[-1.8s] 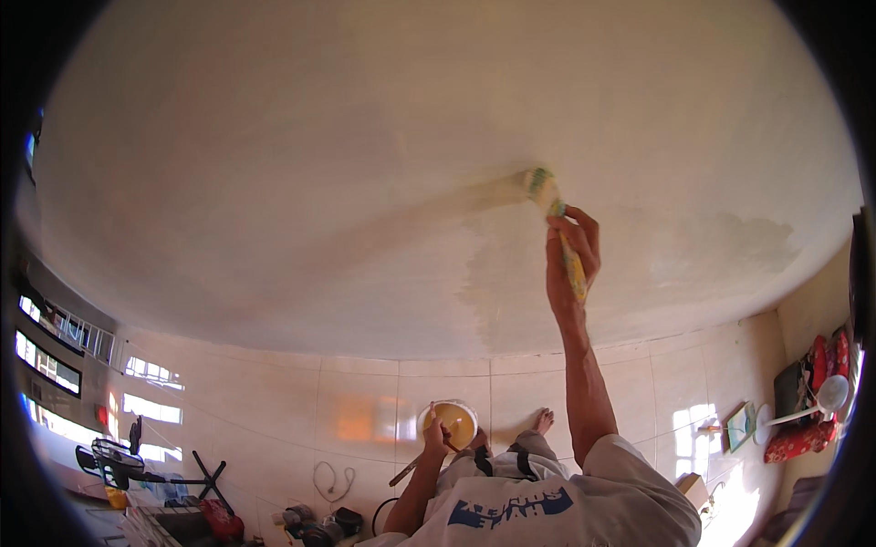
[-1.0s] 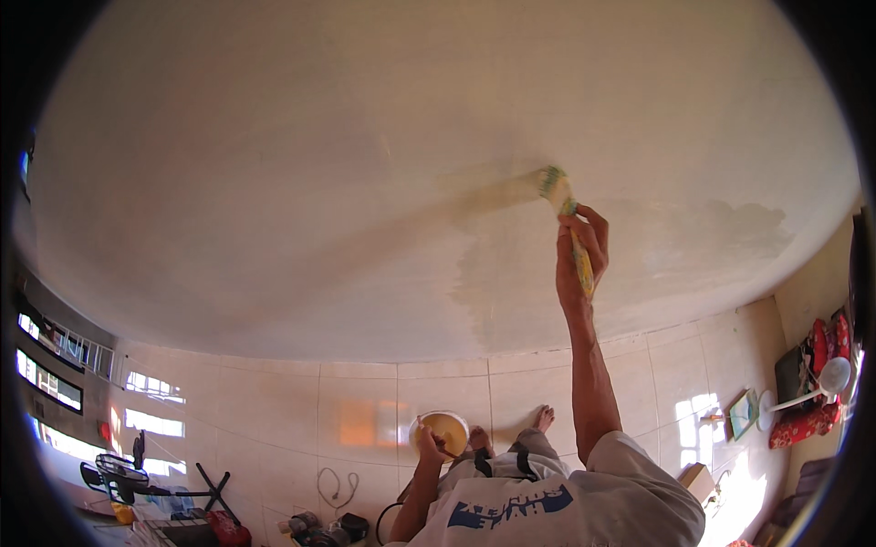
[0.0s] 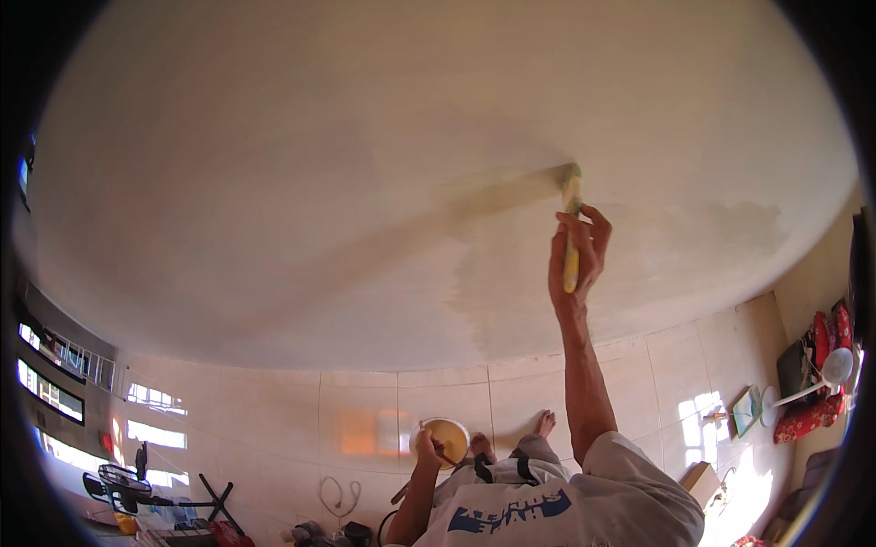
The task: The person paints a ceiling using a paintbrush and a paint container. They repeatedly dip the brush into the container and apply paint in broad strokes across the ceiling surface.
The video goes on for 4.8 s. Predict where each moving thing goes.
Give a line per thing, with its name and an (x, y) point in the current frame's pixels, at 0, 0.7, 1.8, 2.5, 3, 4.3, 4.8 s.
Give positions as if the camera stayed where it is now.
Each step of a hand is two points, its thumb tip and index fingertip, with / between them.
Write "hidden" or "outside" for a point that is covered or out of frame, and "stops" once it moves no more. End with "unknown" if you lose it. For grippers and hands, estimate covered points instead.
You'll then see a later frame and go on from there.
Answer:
yellow-handled paintbrush: (572, 222) (605, 220) (490, 252) (460, 243) (572, 244) (582, 240) (497, 267)
right hand: (557, 230)/(556, 217) (591, 226)/(590, 216) (486, 268)/(482, 254) (451, 259)/(448, 244) (558, 248)/(554, 238) (578, 244)/(576, 236) (500, 275)/(496, 265)

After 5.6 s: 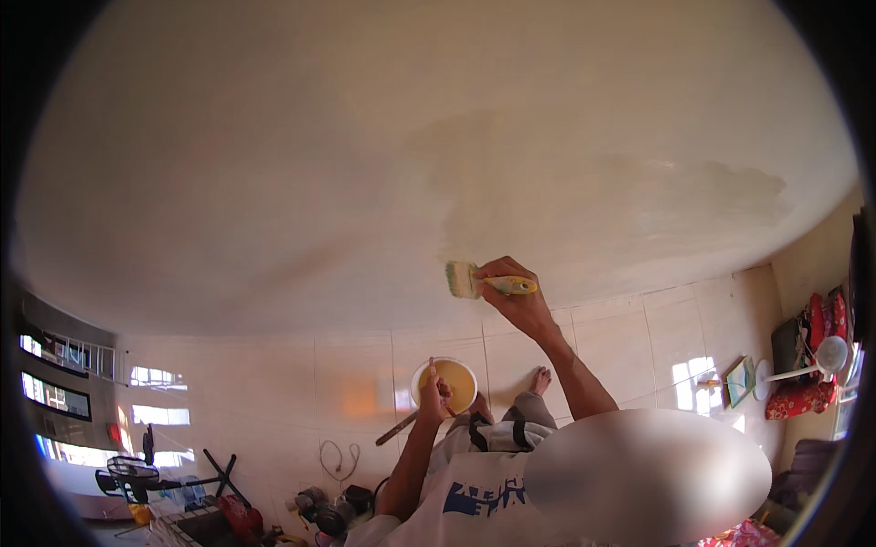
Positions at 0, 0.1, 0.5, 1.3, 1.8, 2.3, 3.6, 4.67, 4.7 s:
yellow-handled paintbrush: (486, 282) (493, 308) (472, 358) (475, 355) (503, 342) (494, 350) hidden (570, 300) (582, 286)
small white paint bucket: (446, 387) (447, 383) (457, 375) (461, 368) (464, 363) (464, 363) (466, 371) (479, 362) (476, 361)
wooden stir stick: (396, 429) (396, 422) (400, 419) (403, 414) (402, 414) (403, 415) (410, 423) (399, 408) (399, 407)
left hand: (432, 365)/(441, 378) (437, 361)/(448, 375) (441, 353)/(464, 362) (445, 339)/(469, 351) (440, 335)/(466, 348) (440, 335)/(465, 347) (446, 342)/(471, 353) (442, 335)/(462, 346) (441, 334)/(461, 347)
right hand: (481, 287)/(481, 277) (491, 314)/(491, 309) (471, 361)/(468, 354) (472, 362)/(470, 356) (506, 346)/(501, 339) (492, 354)/(490, 343) (464, 362)/(462, 354) (588, 305)/(584, 297) (600, 293)/(596, 283)

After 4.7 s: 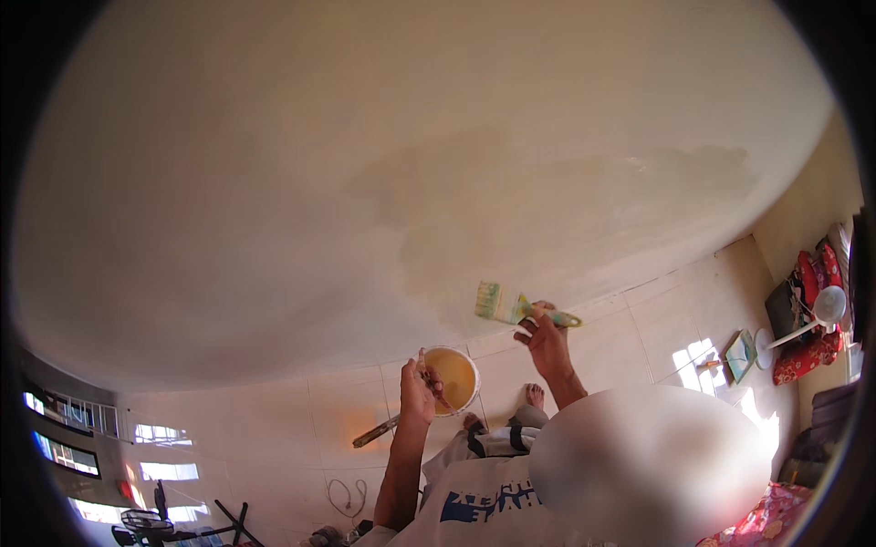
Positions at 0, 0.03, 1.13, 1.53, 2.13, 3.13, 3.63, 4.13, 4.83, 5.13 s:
yellow-handled paintbrush: (521, 309) (529, 295) (604, 152) (647, 146) (582, 155) (642, 140) (567, 160) (661, 164) (603, 157) (617, 146)
small white paint bucket: (448, 382) (445, 380) (433, 392) stops
wooden stir stick: (376, 432) (377, 431) (370, 455) stops
left hand: (408, 359)/(429, 368) (408, 359)/(429, 369) (388, 380)/(403, 390) (388, 378)/(404, 388) (387, 378)/(404, 388) (393, 375)/(408, 386) stops
right hand: (539, 312)/(535, 304) (547, 298)/(543, 289) (602, 158)/(605, 147) (649, 151)/(650, 143) (581, 163)/(585, 151) (639, 147)/(642, 138) (558, 176)/(562, 159) (656, 168)/(658, 163) (601, 163)/(604, 156) (609, 151)/(610, 140)

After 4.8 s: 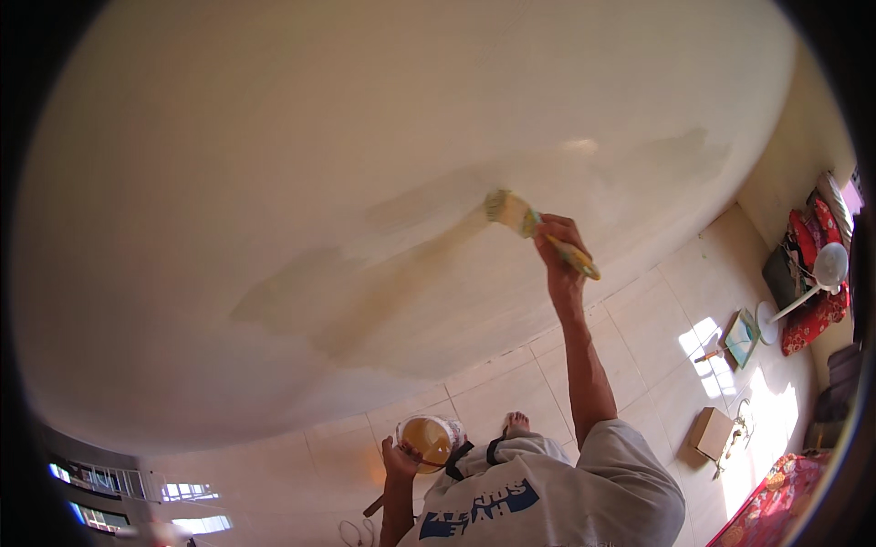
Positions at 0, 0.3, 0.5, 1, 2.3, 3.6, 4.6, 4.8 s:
yellow-handled paintbrush: (539, 231) (550, 221) (496, 234) (404, 271) (512, 248) (445, 279) (550, 225) (504, 250)
right hand: (538, 238)/(539, 230) (543, 227)/(541, 219) (486, 240)/(482, 231) (397, 290)/(388, 275) (506, 255)/(502, 250) (448, 287)/(442, 282) (542, 231)/(542, 224) (492, 261)/(490, 252)

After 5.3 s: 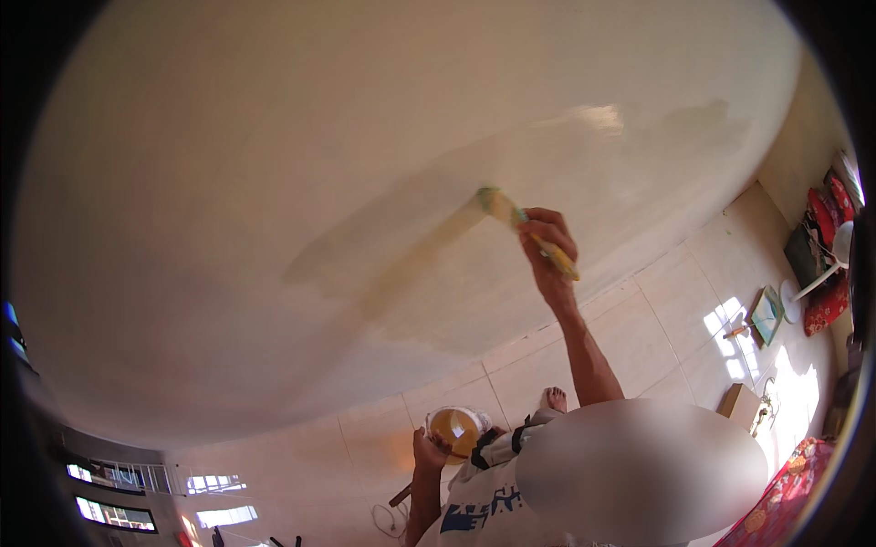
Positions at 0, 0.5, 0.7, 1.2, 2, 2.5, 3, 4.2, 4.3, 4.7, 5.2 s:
yellow-handled paintbrush: (526, 228) (424, 283) (494, 239) (426, 280) (403, 300) (577, 231) (615, 195) (649, 156) (652, 156) (656, 151) (664, 143)
small white paint bucket: (456, 433) (456, 433) (457, 433) (456, 434) (459, 431) (460, 433) (458, 427) (542, 413) (542, 414) (550, 395) (558, 382)
wooden stir stick: (401, 495) (402, 495) (404, 494) (400, 493) (407, 493) (410, 489) (408, 493) (513, 480) (518, 484) (530, 474) (534, 457)
left hand: (419, 428)/(432, 432) (422, 427)/(435, 432) (425, 427)/(436, 432) (421, 426)/(433, 431) (428, 424)/(438, 432) (430, 420)/(439, 428) (426, 417)/(436, 426) (507, 404)/(519, 410) (507, 407)/(518, 411) (512, 399)/(523, 403) (522, 380)/(534, 386)
right hand: (522, 235)/(520, 228) (432, 291)/(420, 283) (492, 246)/(488, 239) (434, 289)/(426, 282) (412, 306)/(405, 303) (572, 238)/(572, 230) (614, 209)/(612, 199) (648, 161)/(648, 155) (650, 161)/(649, 155) (654, 156)/(654, 149) (661, 147)/(662, 140)

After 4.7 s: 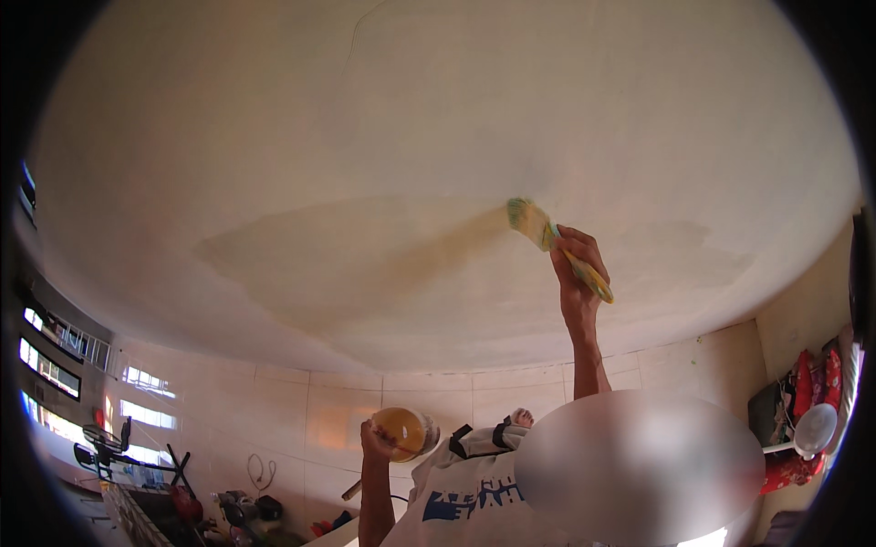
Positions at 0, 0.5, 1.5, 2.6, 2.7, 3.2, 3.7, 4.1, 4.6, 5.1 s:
yellow-handled paintbrush: (558, 245) (573, 238) (575, 237) (634, 225) (642, 227) (643, 236) (520, 242) (422, 246) (524, 242) (500, 254)
small white paint bucket: (404, 433) (415, 426) (414, 429) (418, 421) (418, 422) (419, 422) (412, 430) (399, 435) stops
wooden stir stick: (352, 490) (359, 477) (357, 476) (355, 468) (355, 467) (352, 466) (348, 471) (338, 474) (331, 474) (326, 475)
left hand: (368, 418)/(376, 427) (383, 407)/(390, 418) (386, 406)/(391, 419) (390, 403)/(395, 397) (391, 403)/(395, 397) (390, 401)/(397, 405) (384, 406)/(390, 419) (374, 410)/(378, 425) (369, 413)/(371, 427) (366, 415)/(371, 426)
right hand: (556, 250)/(555, 242) (570, 242)/(571, 234) (572, 240)/(573, 231) (637, 226)/(638, 218) (643, 227)/(645, 219) (638, 237)/(640, 228) (506, 245)/(506, 233) (418, 256)/(411, 240) (507, 251)/(507, 236) (496, 258)/(494, 252)

